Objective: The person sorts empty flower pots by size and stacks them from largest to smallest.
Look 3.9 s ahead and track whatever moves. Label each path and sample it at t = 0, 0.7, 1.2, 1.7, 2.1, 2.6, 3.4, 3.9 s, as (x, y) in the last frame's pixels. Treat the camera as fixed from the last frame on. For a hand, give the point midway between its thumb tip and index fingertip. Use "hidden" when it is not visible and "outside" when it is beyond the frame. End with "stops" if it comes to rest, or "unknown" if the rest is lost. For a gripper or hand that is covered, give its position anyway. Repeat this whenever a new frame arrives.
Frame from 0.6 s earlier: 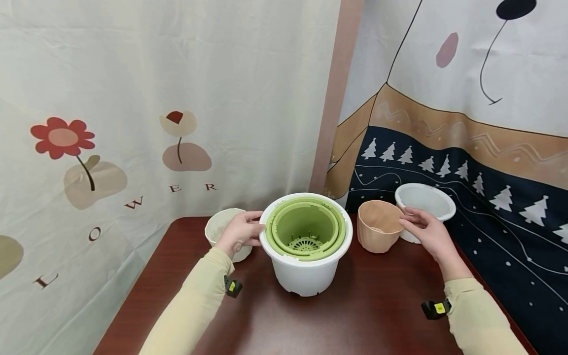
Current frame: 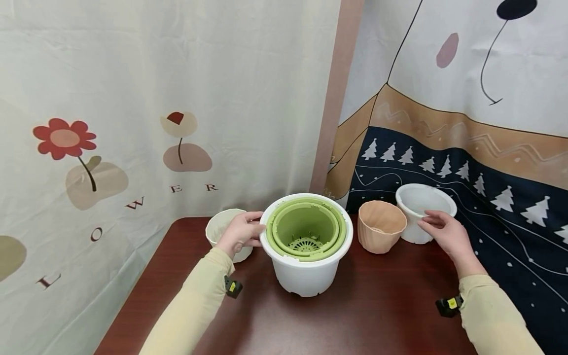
medium white flower pot: (424, 211) (424, 211) (424, 211) (424, 211) (424, 213) (424, 216) (432, 225) (439, 221)
right hand: (415, 216) (416, 212) (411, 215) (410, 219) (413, 221) (416, 224) (432, 221) (445, 216)

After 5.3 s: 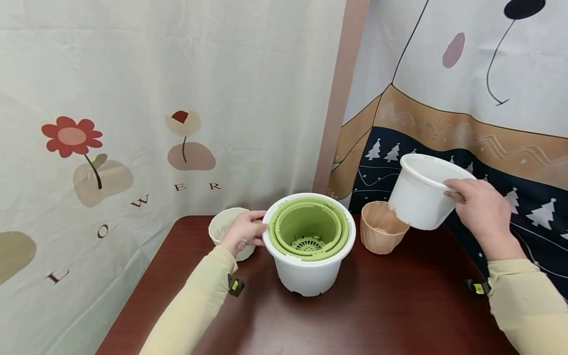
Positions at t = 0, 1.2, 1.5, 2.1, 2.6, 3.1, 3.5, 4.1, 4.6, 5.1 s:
medium white flower pot: (429, 191) (368, 177) (351, 179) (325, 190) (314, 200) (309, 209) (308, 213) (307, 219) stops
right hand: (441, 190) (385, 181) (368, 184) (343, 193) (330, 205) (322, 215) (320, 220) (318, 230) (318, 235) (318, 241)

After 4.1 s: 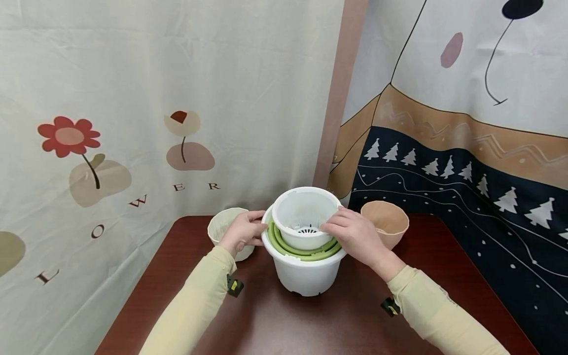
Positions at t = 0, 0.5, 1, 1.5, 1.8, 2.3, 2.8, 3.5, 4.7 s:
right hand: (317, 229) (317, 235) (318, 241) (332, 223) (342, 215) (359, 210) (375, 211) (395, 210) (400, 219)

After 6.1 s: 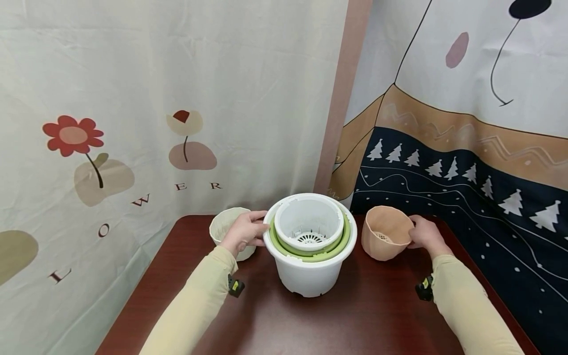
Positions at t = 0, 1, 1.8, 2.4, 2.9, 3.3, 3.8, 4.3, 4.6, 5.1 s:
peach ribbed flower pot: (387, 233) (393, 221) (388, 199) (381, 187) (368, 180) (352, 179) (335, 185) (324, 197) (319, 203) (313, 210)
right hand: (405, 227) (413, 216) (410, 192) (404, 180) (390, 170) (373, 167) (355, 171) (340, 179) (334, 184) (326, 191)

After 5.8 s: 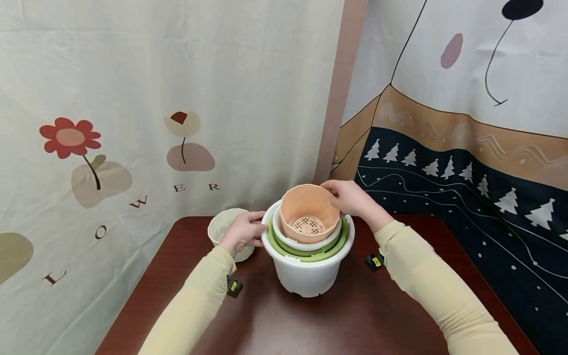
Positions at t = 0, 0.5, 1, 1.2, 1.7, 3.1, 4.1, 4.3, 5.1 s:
right hand: (318, 195) (315, 196) (314, 197) (315, 196) (319, 195) (340, 208) (337, 216) stops

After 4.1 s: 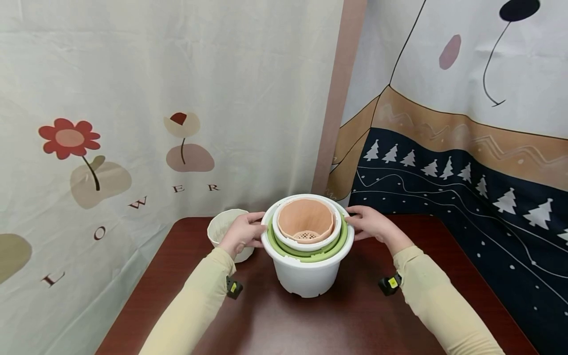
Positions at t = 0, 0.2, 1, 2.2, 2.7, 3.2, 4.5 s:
left hand: (260, 221) (260, 221) (258, 221) (232, 214) (214, 213) (203, 215) (206, 233)

